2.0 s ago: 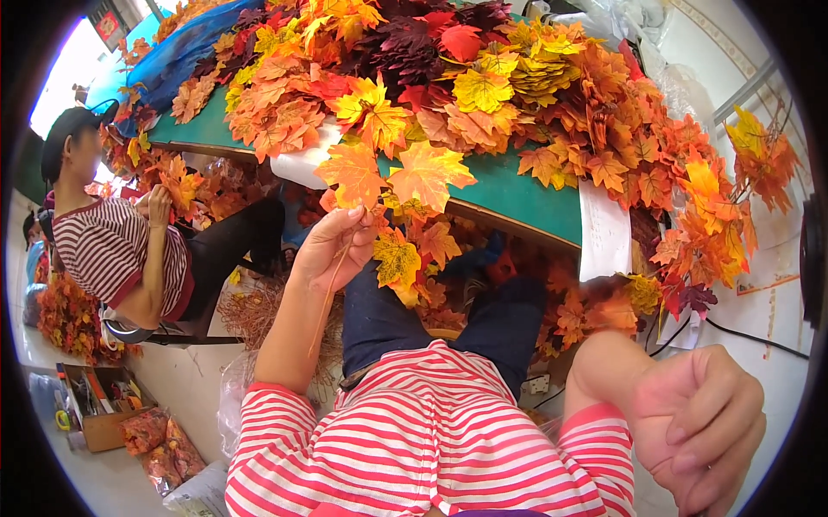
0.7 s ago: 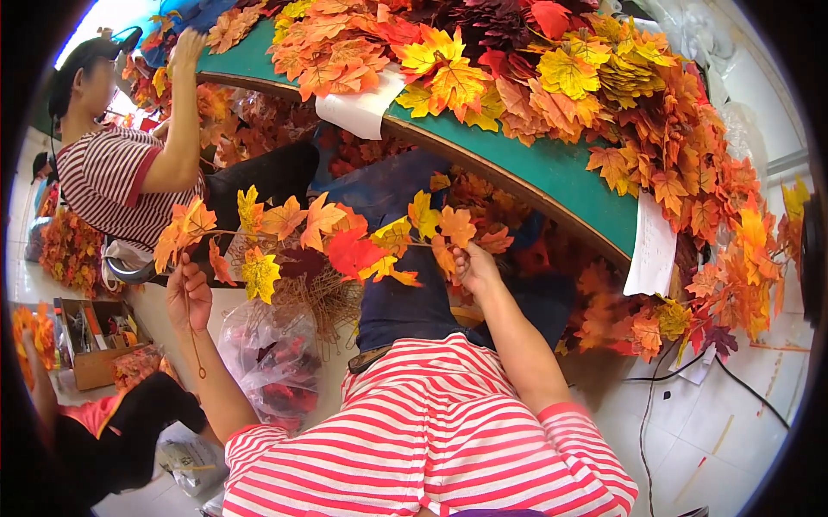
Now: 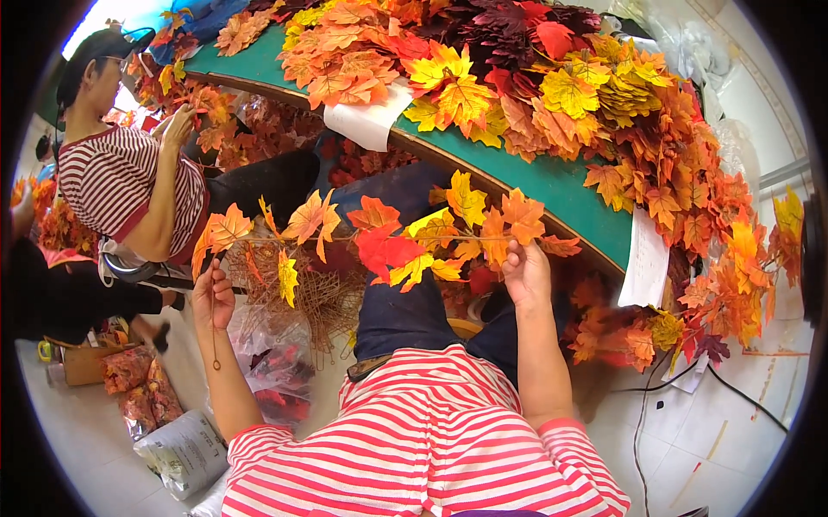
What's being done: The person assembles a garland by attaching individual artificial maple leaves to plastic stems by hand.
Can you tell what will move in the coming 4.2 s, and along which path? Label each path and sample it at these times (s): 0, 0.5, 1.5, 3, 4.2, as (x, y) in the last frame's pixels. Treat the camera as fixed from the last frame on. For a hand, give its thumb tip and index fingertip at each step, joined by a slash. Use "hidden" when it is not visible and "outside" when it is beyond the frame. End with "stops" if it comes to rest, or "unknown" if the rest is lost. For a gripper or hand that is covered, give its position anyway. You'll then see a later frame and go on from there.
maple leaf garland: (375, 239) (381, 248) (382, 272) (368, 285) (387, 287)
left hand: (206, 269)/(215, 260) (216, 271)/(224, 264) (264, 321)/(266, 315) (250, 329)/(250, 331) (294, 266)/(296, 258)
right hand: (527, 234)/(519, 233) (540, 240)/(534, 233) (495, 249)/(490, 249) (412, 317)/(397, 297) (416, 320)/(400, 303)

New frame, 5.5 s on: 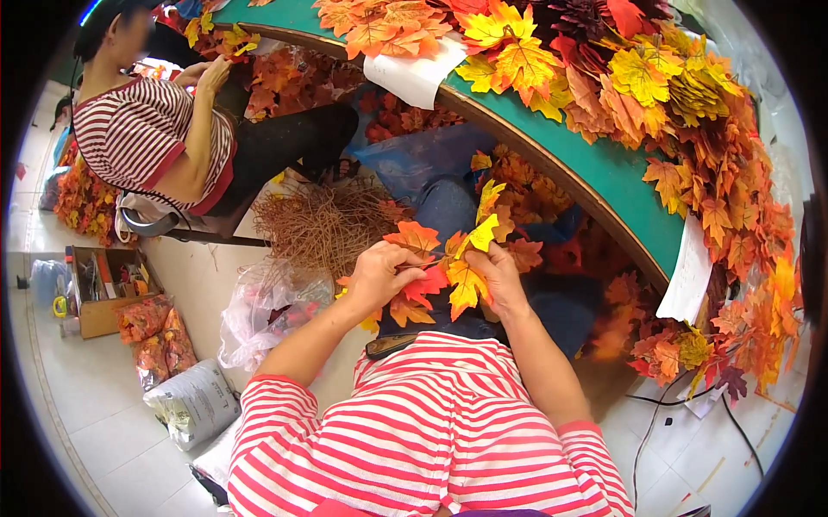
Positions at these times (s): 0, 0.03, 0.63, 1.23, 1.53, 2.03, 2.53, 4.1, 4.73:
maple leaf garland: (433, 269) (433, 269) (448, 254) (446, 245) (446, 246) (440, 259) (445, 263) (451, 269) (451, 230)
left hand: (422, 273)/(416, 263) (423, 274)/(417, 263) (429, 273)/(432, 262) (415, 283)/(430, 263) (408, 274)/(419, 258) (420, 275)/(420, 266) (440, 296)/(444, 283) (449, 281)/(445, 276) (435, 318)/(435, 300)
right hand: (468, 254)/(465, 244) (470, 254)/(467, 243) (496, 246)/(491, 224) (495, 245)/(489, 228) (493, 253)/(486, 236) (480, 255)/(481, 239) (486, 235)/(477, 233) (477, 286)/(463, 284) (489, 230)/(461, 223)

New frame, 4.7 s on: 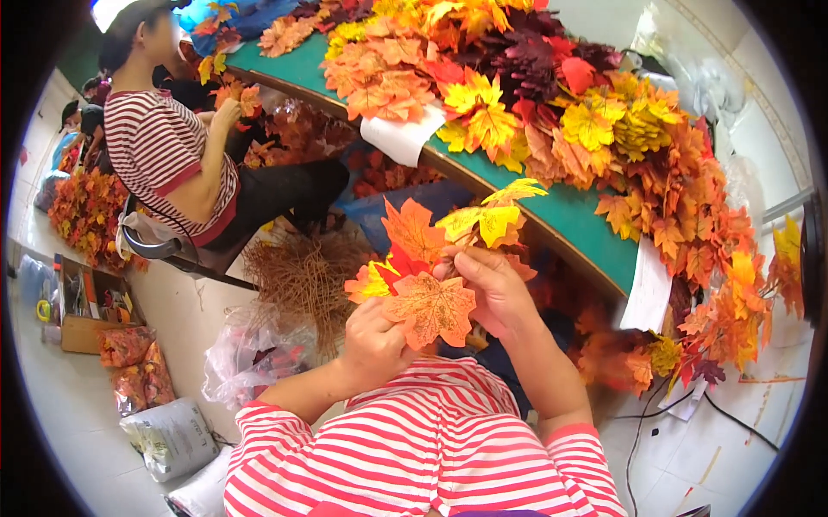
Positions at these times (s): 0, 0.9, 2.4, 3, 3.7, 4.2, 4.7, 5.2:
maple leaf garland: (433, 258) (529, 174) (535, 200) (538, 193) (540, 216) (541, 214) (522, 238) (516, 238)
left hand: (422, 333)/(421, 316) (485, 179)/(499, 158) (537, 168)/(554, 159) (549, 178)/(560, 160) (544, 189)/(552, 185) (501, 145)/(499, 149) (526, 203)/(530, 205) (522, 200)/(530, 205)
right hand: (463, 256)/(441, 253) (574, 132)/(554, 129) (560, 200)/(550, 197) (565, 215)/(565, 208) (574, 220)/(570, 219) (555, 220)/(551, 216) (532, 220)/(534, 215) (529, 220)/(531, 204)

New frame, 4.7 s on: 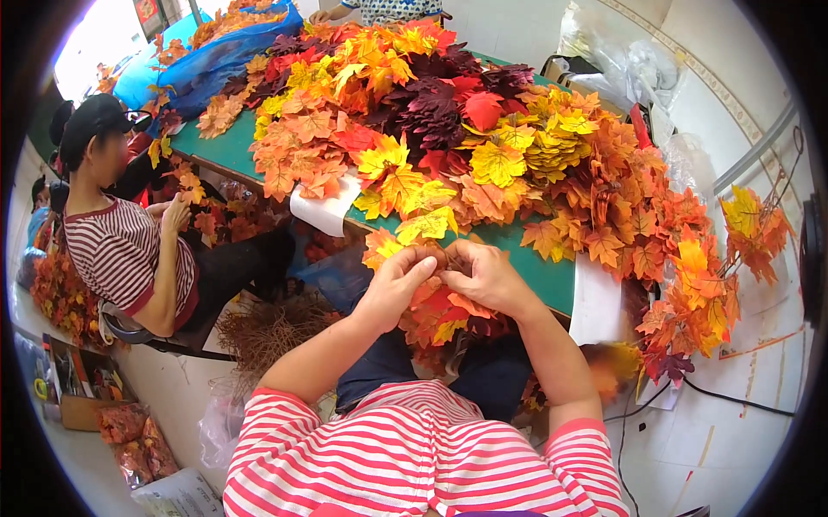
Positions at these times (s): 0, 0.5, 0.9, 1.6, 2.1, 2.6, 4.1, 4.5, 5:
maple leaf garland: (437, 291) (434, 291) (432, 296) (432, 297) (437, 294) (433, 267) (432, 246) (477, 185) (494, 121)
left hand: (433, 260)/(440, 258) (433, 255)/(444, 256) (431, 256)/(426, 264) (440, 263)/(445, 259) (435, 254)/(442, 251) (418, 207)/(423, 207) (369, 159)/(378, 155) (419, 18)/(430, 16) (511, 7)/(511, 5)
right hand: (444, 273)/(448, 266) (442, 272)/(445, 254) (439, 285)/(445, 268) (445, 280)/(452, 260) (444, 267)/(447, 250) (485, 232)/(473, 229) (500, 284)/(489, 275) (564, 311)/(557, 298) (565, 209)/(560, 205)

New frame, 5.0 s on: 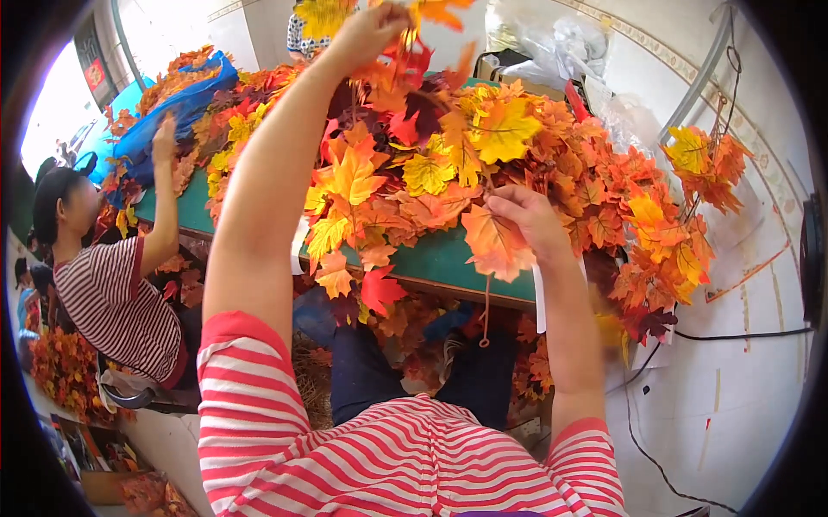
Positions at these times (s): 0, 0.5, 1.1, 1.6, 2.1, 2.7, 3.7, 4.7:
maple leaf garland: (408, 136) (409, 155) (410, 161) (406, 151) (396, 157) (398, 153) (399, 156) (392, 156)
yellow-orange maple leaf: hidden hidden hidden hidden hidden (479, 269) (452, 269) (457, 275)
left hand: (404, 23)/(407, 21) (401, 118)/(396, 116) (405, 111)/(401, 108) (448, 182)/(448, 185) (468, 247)/(469, 251) (462, 242)/(466, 238) (440, 215)/(453, 217) (444, 223)/(455, 226)
right hand: (494, 200)/(489, 198) (482, 222)/(478, 222) (486, 224)/(478, 224) (488, 221)/(481, 221) (476, 221)/(472, 221) (479, 239)/(470, 230) (462, 251)/(459, 244) (465, 251)/(462, 248)

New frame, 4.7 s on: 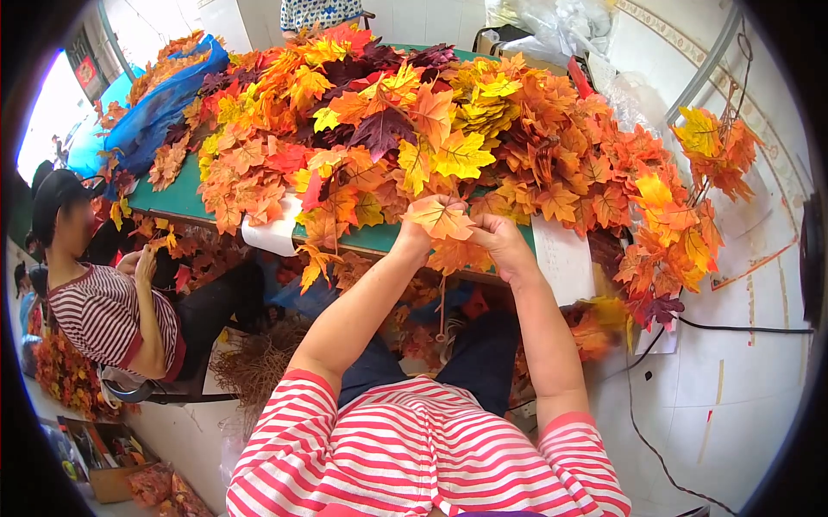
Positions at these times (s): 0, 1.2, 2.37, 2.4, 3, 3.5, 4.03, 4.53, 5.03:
maple leaf garland: (386, 129) (392, 116) (384, 112) (388, 111) (387, 110) (385, 114) (385, 118) (392, 120) (383, 117)
yellow-orange maple leaf: (457, 253) (500, 272) (495, 225) stops
small orange maple leaf: hidden hidden hidden hidden (599, 186) (620, 180) (470, 328) (473, 329) (477, 316)
left hand: (443, 199)/(453, 202) (459, 181)/(458, 182) (439, 178)/(447, 183) (441, 178)/(448, 183) (450, 181)/(450, 184) (448, 179)/(453, 180) (453, 174)/(460, 176) (468, 220)/(481, 215) (469, 239)/(474, 234)
right hand: (464, 228)/(462, 225) (510, 251)/(508, 247) (522, 207)/(521, 200) (534, 207)/(532, 200) (596, 189)/(602, 190) (620, 177)/(622, 181) (468, 296)/(470, 291) (467, 295)/(465, 295) (475, 289)/(476, 284)

